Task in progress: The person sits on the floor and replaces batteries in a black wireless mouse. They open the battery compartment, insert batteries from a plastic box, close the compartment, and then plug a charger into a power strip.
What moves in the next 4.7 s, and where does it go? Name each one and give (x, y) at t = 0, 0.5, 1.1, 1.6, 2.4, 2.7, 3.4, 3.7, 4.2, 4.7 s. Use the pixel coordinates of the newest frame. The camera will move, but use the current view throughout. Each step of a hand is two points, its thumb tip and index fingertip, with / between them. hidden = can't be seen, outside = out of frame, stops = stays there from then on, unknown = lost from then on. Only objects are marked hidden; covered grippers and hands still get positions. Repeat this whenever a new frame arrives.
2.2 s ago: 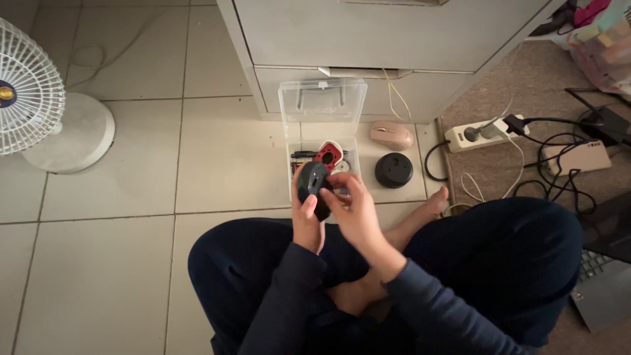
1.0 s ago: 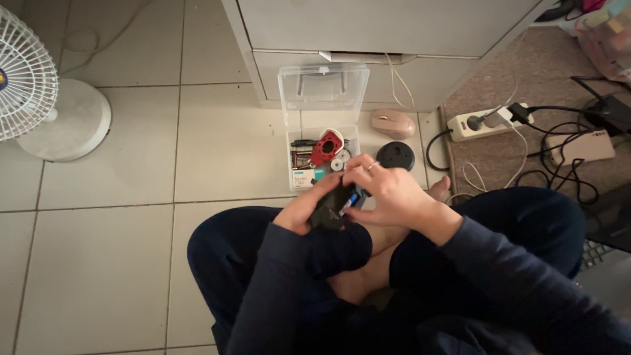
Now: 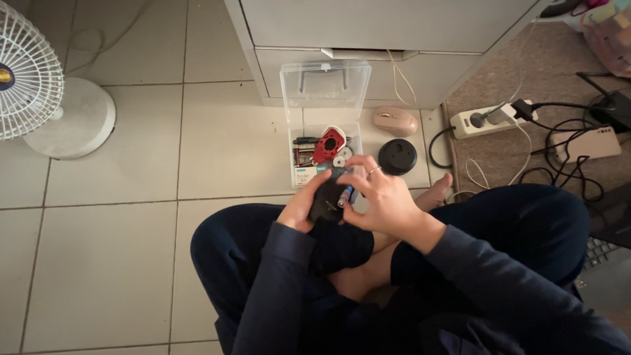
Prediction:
black wireless mouse: (330, 197) (297, 175) (265, 177) (269, 176) (266, 170) (271, 170) (297, 173) (299, 173) (283, 168) (291, 168)
black mouse battery cover: hidden (380, 158) hidden hidden hidden (354, 159) hidden hidden hidden hidden
blue and white battery: (345, 196) (348, 164) hidden hidden hidden hidden hidden hidden hidden hidden
black and gold battery: hidden hidden hidden hidden (307, 170) (319, 158) (303, 169) (304, 169) (330, 171) (353, 169)
left hand: (326, 172)/(341, 180) (280, 149)/(308, 149) (238, 165)/(267, 159) (241, 162)/(271, 154) (234, 162)/(268, 147) (242, 160)/(273, 148) (269, 161)/(287, 142) (274, 161)/(287, 142) (254, 159)/(287, 144) (263, 155)/(301, 145)
right hand: (345, 204)/(342, 183) (360, 157)/(359, 146) (320, 174)/(318, 171) (309, 176)/(317, 171) (316, 169)/(318, 164) (332, 157)/(330, 151) (308, 186)/(310, 171) (304, 188)/(309, 165) (344, 172)/(333, 180) (360, 176)/(345, 175)

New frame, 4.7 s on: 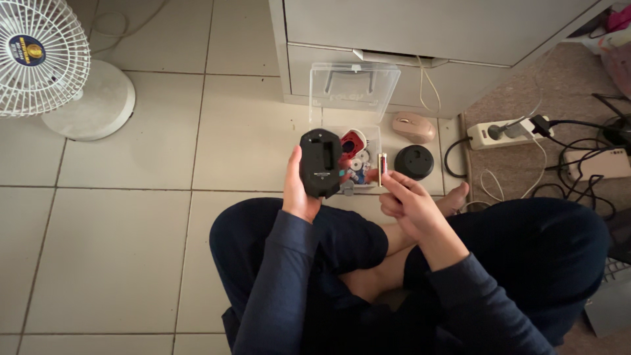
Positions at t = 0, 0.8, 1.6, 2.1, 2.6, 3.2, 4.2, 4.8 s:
black wireless mouse: (320, 163) (335, 184) (335, 167) (343, 173) (339, 171) (338, 172) (342, 176) (353, 180)
black mouse battery cover: hidden (414, 195) (380, 183) (383, 186) (387, 189) (387, 187) (370, 190) (365, 178)
black and gold battery: (382, 170) (386, 185) (345, 162) (352, 170) (349, 167) (347, 167) (353, 174) hidden
left hand: (295, 147)/(332, 141) (309, 187)/(336, 150) (313, 149)/(341, 148) (324, 154)/(345, 151) (320, 151)/(344, 149) (319, 152)/(343, 149) (327, 155)/(351, 154) (340, 163)/(351, 153)
right hand: (388, 177)/(373, 175) (391, 183)/(388, 165) (352, 180)/(365, 146) (355, 169)/(360, 150) (386, 167)/(370, 162) (387, 180)/(376, 168) (385, 189)/(382, 172) (372, 178)/(377, 162)

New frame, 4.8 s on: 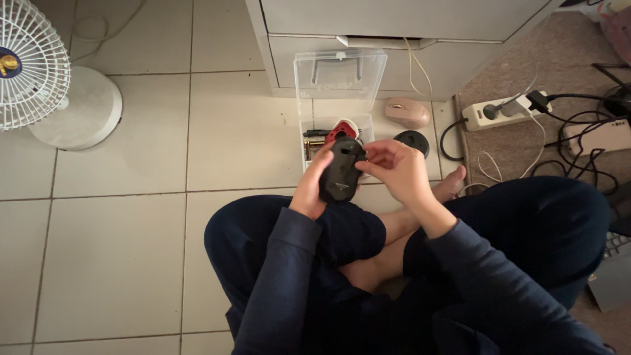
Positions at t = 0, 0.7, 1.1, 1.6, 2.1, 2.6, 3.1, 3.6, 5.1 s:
black wireless mouse: (342, 171) (349, 177) (347, 176) (347, 169) (341, 163) (340, 162) (332, 159) (342, 166) (347, 168)
black mouse battery cover: (354, 168) (359, 176) (358, 175) (358, 168) (353, 159) (353, 158) (385, 151) (373, 164) (357, 165)
black and gold battery: hidden hidden hidden hidden hidden hidden (341, 153) (350, 163) hidden
left hand: (327, 154)/(338, 143) (353, 194)/(352, 154) (355, 193)/(348, 150) (349, 182)/(339, 145) (351, 176)/(331, 139) (352, 178)/(329, 136) (339, 164)/(324, 133) (334, 156)/(336, 136) (356, 184)/(343, 143)
right hand: (361, 167)/(365, 150) (359, 174)/(358, 156) (360, 170)/(358, 150) (361, 163)/(357, 145) (353, 165)/(362, 158) (360, 162)/(361, 160) (392, 155)/(390, 155) (383, 163)/(373, 148) (362, 160)/(376, 140)

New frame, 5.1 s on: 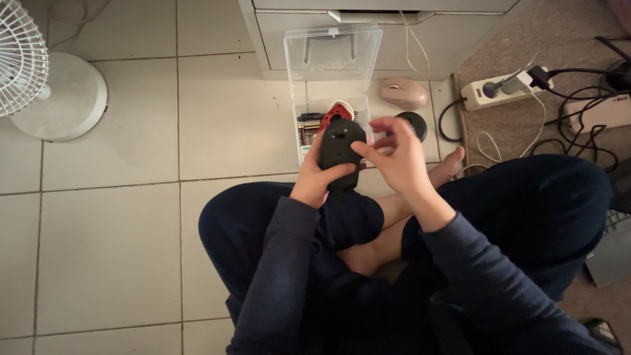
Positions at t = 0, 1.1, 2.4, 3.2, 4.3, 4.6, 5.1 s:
black wireless mouse: (342, 154) (442, 129) (427, 126) stops
round black device: (411, 126) (411, 126) (415, 157) (446, 168) (392, 223) (386, 200) (344, 161)
round black lid: (412, 124) (412, 124) hidden (502, 163) (437, 192) (423, 198) (417, 166)
left hand: (352, 171)/(337, 128) (403, 162)/(400, 114) (421, 180)/(390, 120) (458, 205)/(444, 134) (364, 181)/(383, 200) (363, 177)/(379, 187) (316, 135)/(361, 140)
right hand: (357, 145)/(372, 124) (446, 132)/(446, 138) (440, 143)/(395, 141) (455, 156)/(420, 140) (425, 249)/(404, 223) (380, 215)/(396, 165) (404, 190)/(410, 140)

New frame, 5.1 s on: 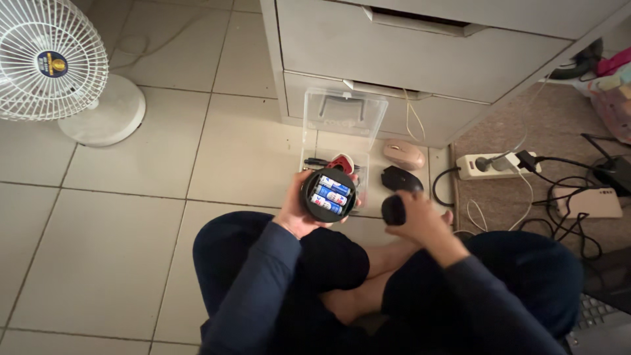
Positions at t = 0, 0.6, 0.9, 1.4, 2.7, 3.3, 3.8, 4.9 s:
round black device: (329, 195) (347, 194) (352, 201) (345, 196) (330, 176) (331, 179) (319, 172) (333, 179)
blue and white battery: (334, 185) (352, 184) (363, 196) hidden (350, 182) hidden hidden hidden
blue and white battery: (331, 195) (350, 194) (353, 200) (351, 195) (341, 179) (343, 185) hidden hidden
blue and white battery: (327, 204) (346, 202) (348, 207) (347, 202) (334, 176) (336, 182) (329, 176) (341, 189)
left hand: (309, 169)/(348, 180) (324, 170)/(354, 177) (334, 171)/(360, 184) (328, 168)/(353, 178) (306, 164)/(322, 143) (309, 169)/(325, 147) (293, 164)/(305, 143) (316, 167)/(329, 146)
right hand: (388, 233)/(399, 188) (390, 190)/(396, 172) (355, 205)/(353, 186) (351, 195)/(359, 178) (340, 192)/(351, 169) (327, 201)/(354, 169) (371, 169)/(378, 163) (341, 200)/(355, 177)

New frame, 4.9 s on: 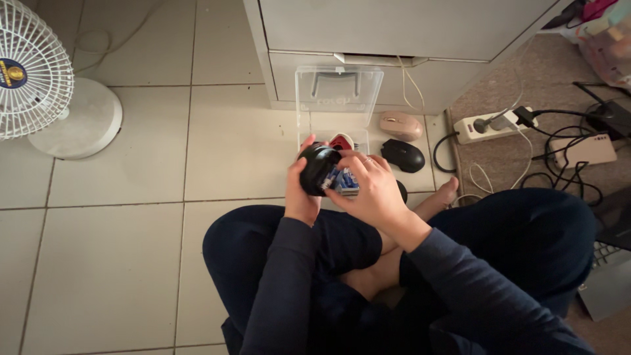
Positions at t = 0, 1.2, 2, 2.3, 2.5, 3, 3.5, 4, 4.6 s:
round black device: (320, 170) (272, 164) (286, 166) (293, 169) (294, 169) (293, 170) (279, 167) (273, 164) (275, 164)
black and gold battery: hidden hidden (323, 145) (300, 161) (292, 167) (292, 167) (280, 166) stops
left hand: (302, 158)/(313, 136) (239, 168)/(245, 141) (256, 165)/(266, 139) (262, 167)/(275, 141) (263, 167)/(276, 141) (265, 167)/(279, 143) (249, 168)/(259, 142) (243, 165)/(252, 141) (246, 164)/(256, 141)
right hand: (331, 191)/(343, 165) (330, 165)/(328, 156) (334, 143)/(345, 140) (309, 156)/(316, 148) (297, 161)/(302, 150) (291, 182)/(298, 155) (319, 122)/(308, 115) (308, 162)/(306, 160) (308, 165)/(306, 161)

